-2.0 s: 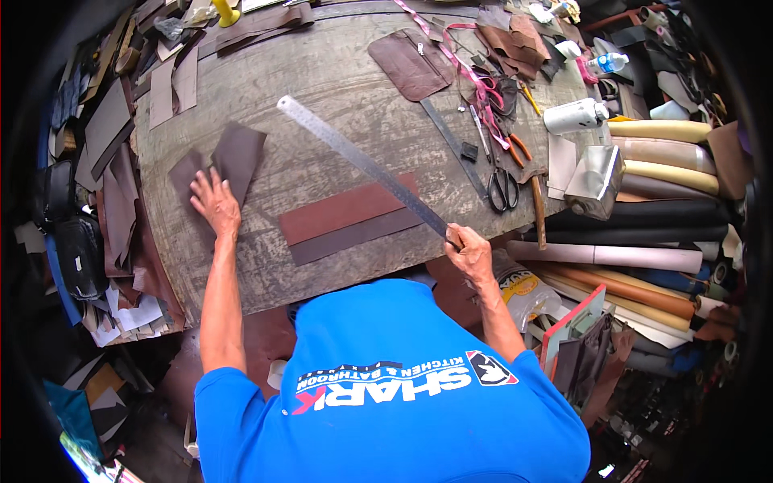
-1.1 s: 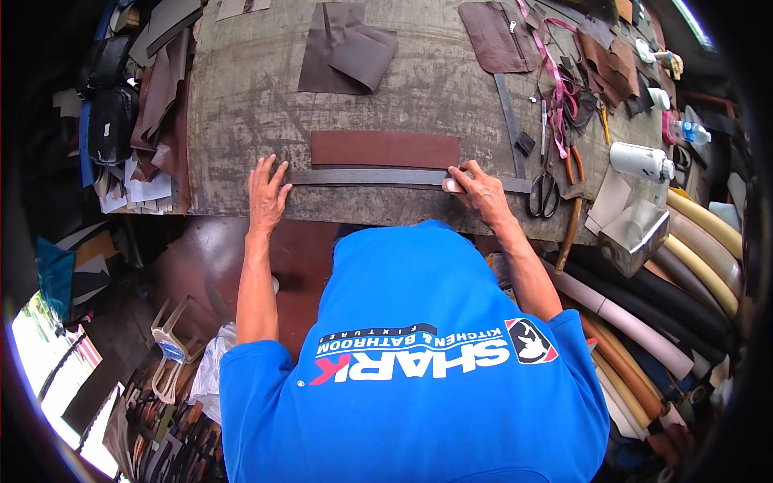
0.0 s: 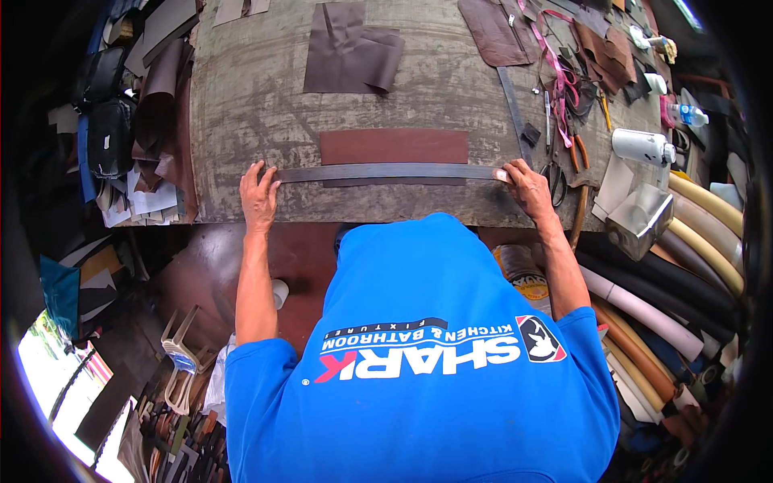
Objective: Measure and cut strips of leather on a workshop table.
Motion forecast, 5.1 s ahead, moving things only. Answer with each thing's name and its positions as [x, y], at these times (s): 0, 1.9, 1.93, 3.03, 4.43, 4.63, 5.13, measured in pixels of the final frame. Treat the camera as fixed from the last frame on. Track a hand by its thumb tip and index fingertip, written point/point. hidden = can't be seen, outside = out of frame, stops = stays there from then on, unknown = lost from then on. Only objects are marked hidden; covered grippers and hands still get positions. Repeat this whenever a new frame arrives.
long steel ruler: [389, 171] [373, 174] [370, 175] [383, 173] [359, 174] stops
reddish-brown leather strip: [394, 146] [394, 146] [394, 146] [394, 146] [416, 145] [419, 148] [280, 88]
flat knife with brown and teal handle: hidden [339, 147] [336, 148] [375, 159] [475, 155] [475, 154] [474, 105]
left hand: [278, 182]/[275, 167] [415, 167]/[352, 168] [417, 168]/[352, 169] [425, 169]/[353, 166] [373, 159]/[359, 139] [372, 160]/[370, 138] [254, 64]/[245, 47]
right hand: [511, 181]/[508, 168] [339, 149]/[334, 146] [334, 150]/[330, 147] [379, 161]/[371, 156] [481, 161]/[470, 147] [486, 166]/[471, 149] [477, 118]/[484, 97]

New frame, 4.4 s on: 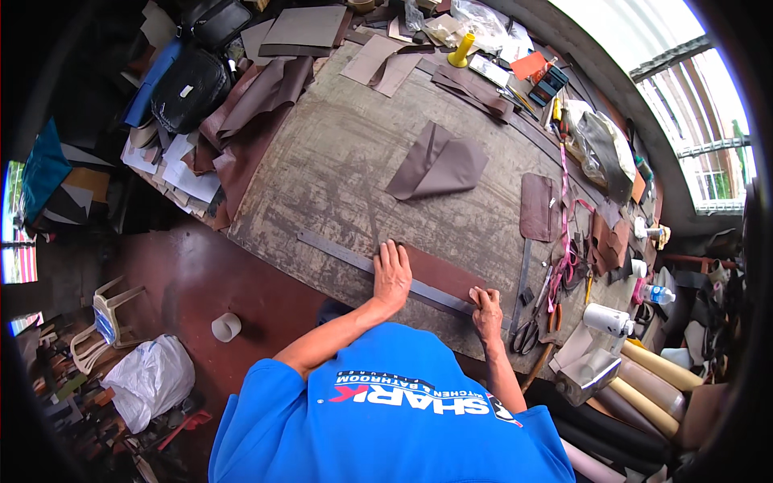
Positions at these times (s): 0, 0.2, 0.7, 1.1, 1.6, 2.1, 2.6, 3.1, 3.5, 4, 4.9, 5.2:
dark step-cut fabric piece: [437, 165] [437, 165] [437, 165] [437, 165] [437, 165] [443, 194] [435, 202] [387, 176] [313, 53] [305, 1] hidden hidden
reddish-brown leather strip: [442, 273] [444, 277] [371, 175] [340, 112] [327, 95] stops
flat knife with brown and teal handle: [479, 296] [480, 295] [494, 257] [494, 258] [492, 254] [506, 239] stops
left hand: [401, 267]/[399, 247] [401, 269]/[408, 251] [356, 137]/[358, 117] [348, 122]/[329, 98] [323, 135]/[320, 117] [441, 226]/[447, 220] [426, 210]/[437, 207] [388, 186]/[376, 154] [301, 41]/[310, 32] [296, 14]/[301, 9] [320, 7]/[307, 12] [312, 8]/[295, 4]
right hand: [480, 302]/[477, 288] [483, 306]/[478, 290] [491, 267]/[503, 253] [490, 266]/[504, 253] [488, 263]/[501, 249] [496, 248]/[514, 238] [463, 236]/[469, 224] [406, 161]/[401, 155] [402, 144]/[411, 128] [403, 156]/[410, 138] [405, 158]/[411, 139] unknown

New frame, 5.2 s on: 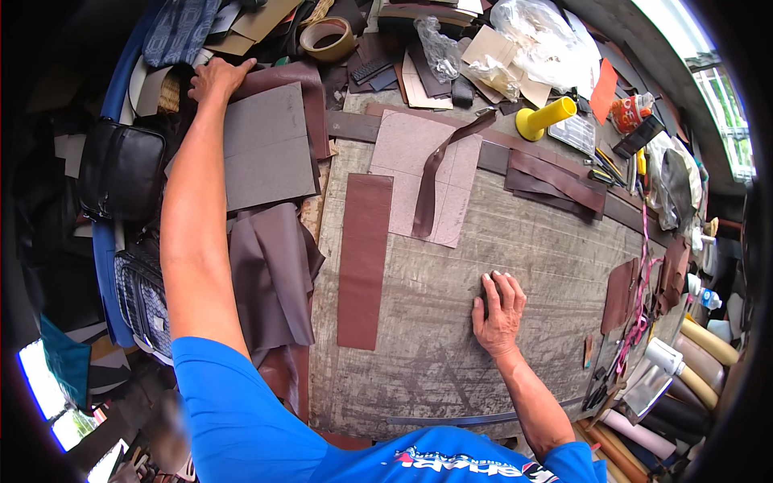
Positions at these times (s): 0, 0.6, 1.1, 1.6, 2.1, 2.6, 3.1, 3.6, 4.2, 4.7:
long dark brown fabric sheet: [272, 275] [272, 275] [272, 275] [272, 275] [486, 364] [498, 365] [513, 366] [433, 340] [447, 350] [457, 362]
left hand: [249, 63]/[220, 64] [264, 80]/[259, 59] [240, 66]/[233, 49] [231, 278]/[216, 267] [484, 401]/[481, 393] [458, 379]/[451, 374] [477, 370]/[469, 359] [390, 358]/[400, 358] [398, 369]/[408, 361] [393, 386]/[378, 368]

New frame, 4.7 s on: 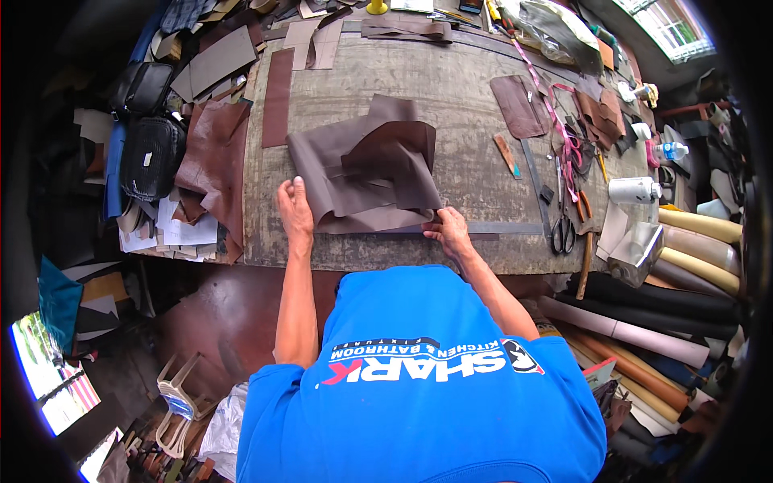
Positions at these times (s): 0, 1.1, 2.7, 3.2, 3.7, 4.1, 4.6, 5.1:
long steel ruler: [423, 228] [423, 228] [423, 228] [423, 228] [423, 228] [423, 228] [423, 228] [439, 231]
long dark brown fabric sheet: [366, 169] [362, 175] [155, 200] [290, 158] [344, 162] [350, 163] stops
left hand: [306, 183]/[299, 183] [268, 166]/[272, 163] [31, 285]/[33, 273] [296, 164]/[288, 155] [312, 193]/[285, 179] [365, 176]/[350, 151] [365, 172]/[348, 147] [399, 245]/[405, 232]
right hand: [440, 208]/[436, 208] [450, 165]/[441, 160] [201, 207]/[218, 107] [448, 164]/[464, 139] [478, 162]/[492, 139] [380, 181]/[384, 151] [489, 179]/[493, 158] [499, 236]/[502, 222]

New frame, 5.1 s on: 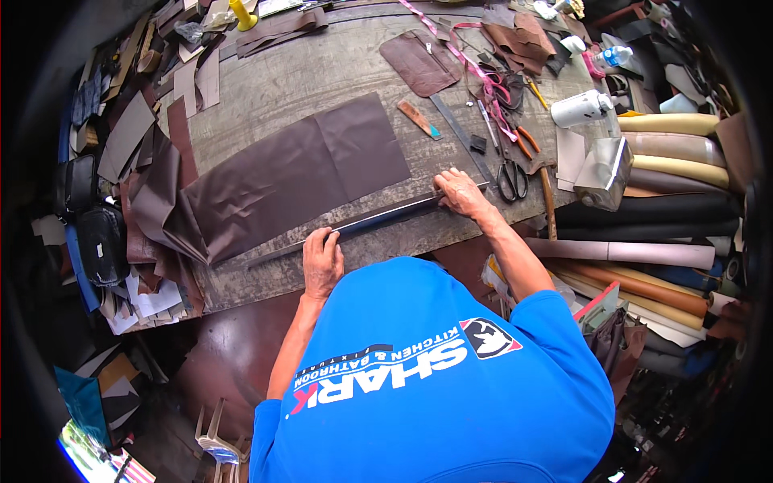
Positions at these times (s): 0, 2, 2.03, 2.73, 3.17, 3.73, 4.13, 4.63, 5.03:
long steel ruler: [374, 219] [377, 156] [377, 156] [377, 156] [377, 156] [377, 156] [368, 148] [362, 146] [315, 158]
narrow dark fabric strip: [393, 221] [528, 101] [543, 102] hidden hidden hidden hidden hidden hidden
left hand: [337, 248]/[337, 233] [314, 234]/[310, 224] [314, 233]/[310, 224] [309, 232]/[305, 228] [319, 226]/[314, 225] [311, 220]/[304, 215] [310, 175]/[286, 157] unknown
right hand: [444, 201]/[441, 186] [537, 131]/[537, 130] [544, 129]/[544, 128] [485, 83]/[512, 87] [495, 84]/[506, 85] [520, 84]/[538, 77] [438, 169]/[442, 144] [436, 167]/[444, 166] [354, 206]/[352, 199]

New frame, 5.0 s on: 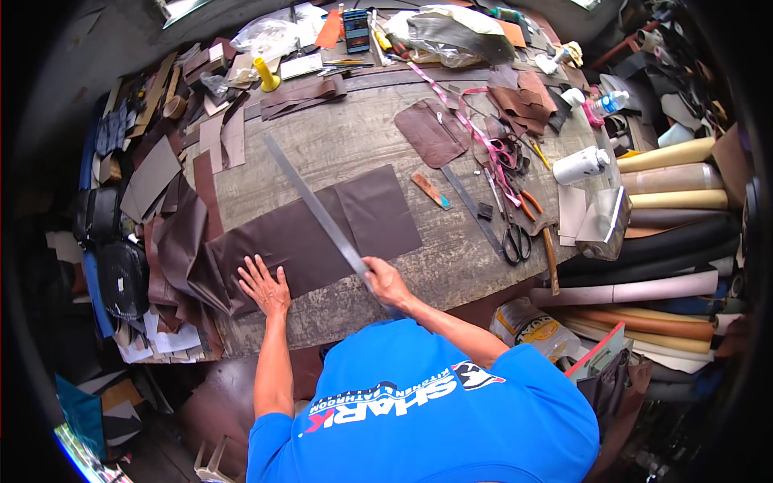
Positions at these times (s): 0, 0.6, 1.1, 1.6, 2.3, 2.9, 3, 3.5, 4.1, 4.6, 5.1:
brown leather panel with zipper: [431, 133] [441, 127] [373, 192] [375, 216] stops
left hand: [279, 268]/[256, 255] [282, 260]/[260, 244] [336, 222]/[339, 222] [348, 206]/[334, 205] [345, 210]/[332, 202] [343, 209]/[330, 198] [345, 209]/[331, 198] [348, 210]/[334, 201] [341, 211]/[330, 184] [341, 213]/[331, 187] [376, 222]/[367, 193]
right hand: [369, 272]/[366, 265] [473, 144]/[479, 149] [403, 214]/[403, 212] [397, 241]/[400, 251] [399, 240]/[401, 252] [380, 247]/[387, 228] [377, 236]/[382, 215] [374, 236]/[371, 194] [368, 223]/[366, 189] [377, 227]/[368, 190] [378, 243]/[374, 187]

